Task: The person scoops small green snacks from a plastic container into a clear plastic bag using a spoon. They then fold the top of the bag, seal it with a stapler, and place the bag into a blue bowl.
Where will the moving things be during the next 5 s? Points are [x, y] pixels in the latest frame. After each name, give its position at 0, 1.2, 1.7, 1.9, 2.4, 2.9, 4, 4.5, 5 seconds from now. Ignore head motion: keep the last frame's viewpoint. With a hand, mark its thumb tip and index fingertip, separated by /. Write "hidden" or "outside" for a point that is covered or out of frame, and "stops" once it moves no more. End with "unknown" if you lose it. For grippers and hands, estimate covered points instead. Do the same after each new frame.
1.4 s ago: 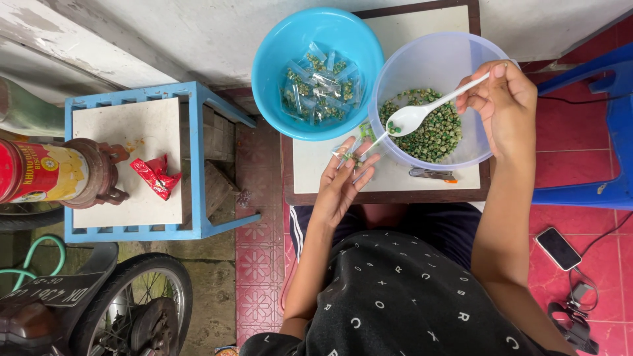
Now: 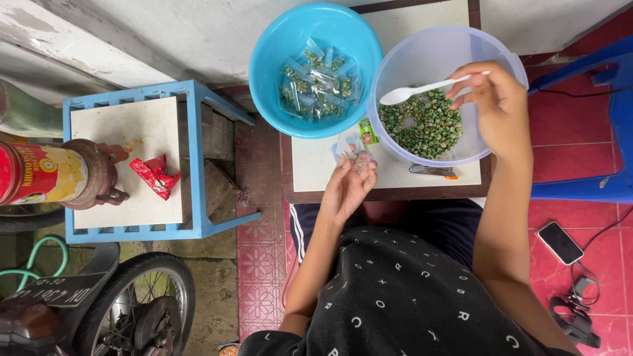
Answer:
white plastic spoon: [420, 89] [420, 130] [417, 136] [415, 137] [417, 135] [414, 136] [414, 127] [421, 131] [416, 125]
small clear plastic bag of green snacks: [357, 155] [361, 164] [363, 161] [363, 161] [363, 161] [368, 160] [394, 123] [404, 128] [404, 122]
left hand: [351, 163]/[352, 149] [359, 168]/[366, 155] [366, 171]/[369, 153] [367, 171]/[369, 153] [367, 171]/[369, 152] [368, 172]/[370, 152] [395, 142]/[383, 129] [401, 143]/[391, 127] outside
right hand: [474, 72]/[454, 79] [459, 125]/[423, 124] [458, 124]/[423, 130] [456, 123]/[421, 127] [458, 125]/[420, 128] [455, 123]/[421, 124] [440, 107]/[415, 105] [429, 130]/[422, 128] [429, 111]/[425, 117]

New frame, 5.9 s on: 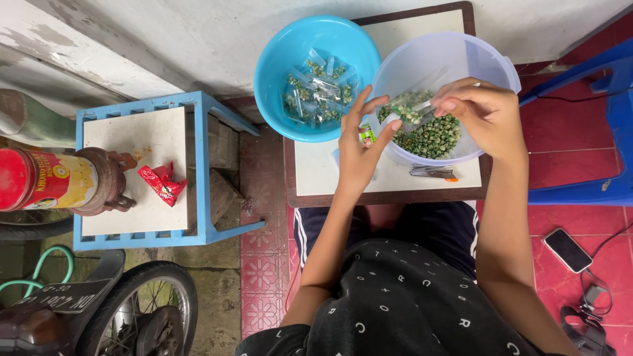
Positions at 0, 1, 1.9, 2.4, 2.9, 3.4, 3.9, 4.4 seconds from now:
white plastic spoon: [420, 108] [412, 133] [407, 132] [414, 115] [424, 89] [432, 84] [395, 101] [389, 106]
small clear plastic bag of green snacks: [408, 109] [378, 130] [372, 138] [360, 140] [362, 134] [361, 137] [371, 136] [369, 138]
left hand: [396, 125]/[370, 88] [366, 142]/[363, 127] [359, 150]/[359, 139] [352, 150]/[345, 143] [348, 148]/[344, 148] [348, 147]/[342, 149] [361, 153]/[353, 152] [360, 153]/[362, 140]
right hand: [443, 101]/[436, 106] [424, 127]/[408, 126] [429, 119]/[409, 116] [445, 84]/[435, 79] [471, 61]/[465, 55] [484, 58]/[480, 49] [443, 97]/[439, 102] [442, 98]/[430, 112]

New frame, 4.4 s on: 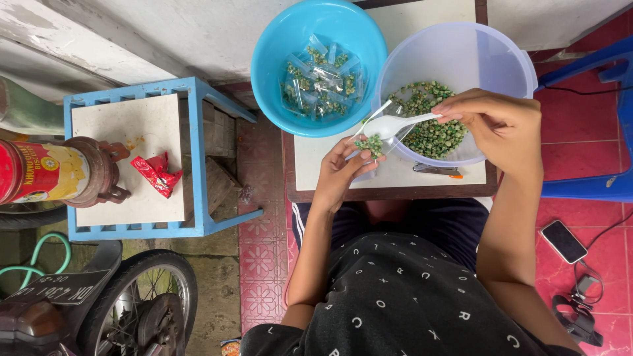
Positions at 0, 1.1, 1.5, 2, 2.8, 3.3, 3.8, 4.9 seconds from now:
white plastic spoon: [408, 121] [455, 90] [445, 126] [437, 135] stops
small clear plastic bag of green snacks: [376, 137] [358, 146] [366, 152] [389, 156] [430, 151] [429, 164] [434, 164] [426, 165]
left hand: [366, 154]/[368, 139] [355, 156]/[354, 144] [370, 163]/[372, 146] [399, 158]/[397, 144] [417, 163]/[415, 132] [410, 158]/[419, 154] [415, 162]/[419, 144] [410, 172]/[414, 162]
right hand: [459, 101]/[445, 117] [501, 77]/[492, 80] [464, 105]/[451, 96] [463, 98]/[461, 88] [443, 141]/[443, 138] [459, 151]/[441, 151] [451, 157]/[448, 146] [441, 157]/[444, 148]

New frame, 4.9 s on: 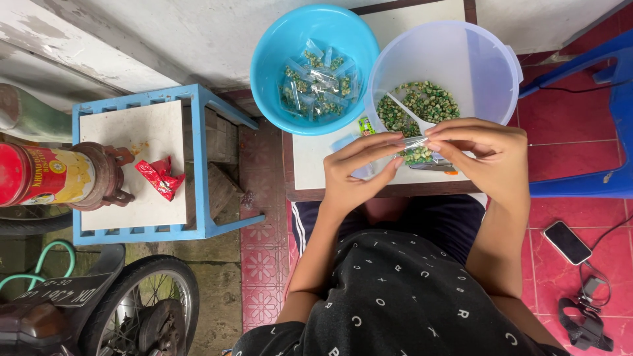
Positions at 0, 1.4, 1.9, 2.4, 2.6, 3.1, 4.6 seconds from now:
small clear plastic bag of green snacks: [415, 151] [418, 164] [416, 166] [394, 152] [399, 157] [407, 159] [405, 154]
metal stapler with orange tip: [436, 167] [436, 167] [444, 171] [459, 182] [470, 166] [451, 136] [496, 141]
left hand: [401, 158]/[403, 148] [415, 166]/[416, 161] [412, 163]/[414, 153] [386, 152]/[390, 142] [392, 156]/[396, 147] [404, 159]/[405, 149] [396, 160]/[398, 143]
right hand: [430, 144]/[432, 136] [480, 198]/[483, 174] [444, 181]/[444, 159] [466, 198]/[463, 174] [463, 194]/[458, 169] [430, 166]/[433, 141] [462, 173]/[463, 140]

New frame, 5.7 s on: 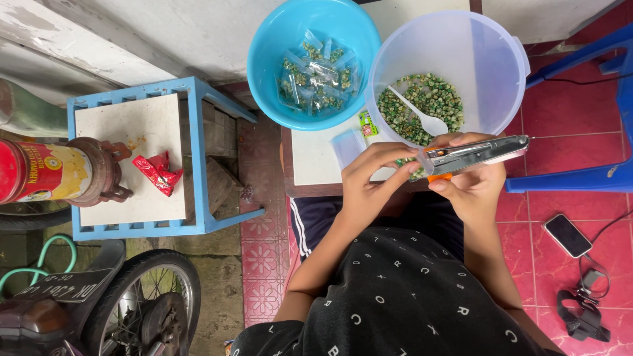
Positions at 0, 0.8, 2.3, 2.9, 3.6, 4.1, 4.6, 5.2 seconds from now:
small clear plastic bag of green snacks: [412, 165] [415, 171] [406, 183] [408, 180] [399, 174] [383, 171] [386, 168] [377, 158]
metal stapler with orange tip: [475, 156] [472, 162] [463, 163] [467, 164] [451, 156] [431, 157] [427, 152] [442, 146]
left hand: [419, 168]/[417, 151] [424, 170]/[425, 157] [444, 192]/[442, 155] [434, 192]/[431, 158] [417, 173]/[414, 150] [395, 171]/[390, 153] [393, 168]/[390, 142] [380, 154]/[383, 135]
right hand: [427, 182]/[454, 146] [424, 184]/[451, 151] [415, 188]/[440, 162] [423, 180]/[451, 161] [427, 168]/[433, 151] [434, 161]/[453, 140] [446, 151]/[447, 136] [464, 146]/[473, 130]

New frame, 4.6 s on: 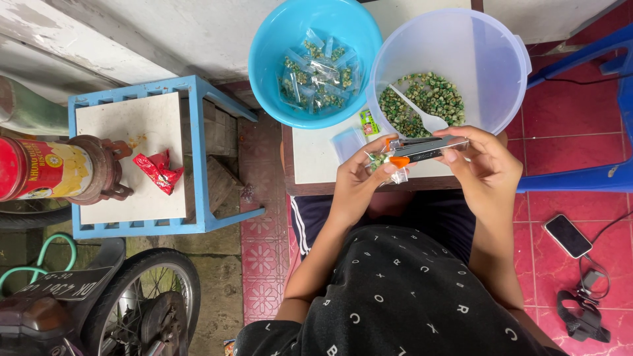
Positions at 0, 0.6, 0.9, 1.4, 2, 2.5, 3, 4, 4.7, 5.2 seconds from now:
small clear plastic bag of green snacks: [387, 166] [377, 156] [364, 147] [328, 112] [315, 73] [320, 70] stops
metal stapler with orange tip: [427, 149] [443, 143] [449, 141] [443, 184] [420, 159] stops
left hand: [394, 166]/[391, 140] [381, 152]/[384, 133] [366, 140]/[365, 125] [336, 115]/[327, 102] [322, 81]/[305, 64] [331, 98]/[320, 72] [353, 152]/[353, 144] [357, 168]/[362, 162] [354, 169]/[362, 156] [356, 164]/[362, 155]
right hand: [446, 149]/[448, 133] [465, 144]/[473, 127] [472, 145]/[479, 129] [462, 182]/[461, 171] [432, 163]/[435, 160] [428, 165]/[425, 160] [479, 152]/[473, 151] [490, 142]/[492, 140] [493, 138]/[496, 136] [496, 136]/[500, 134]

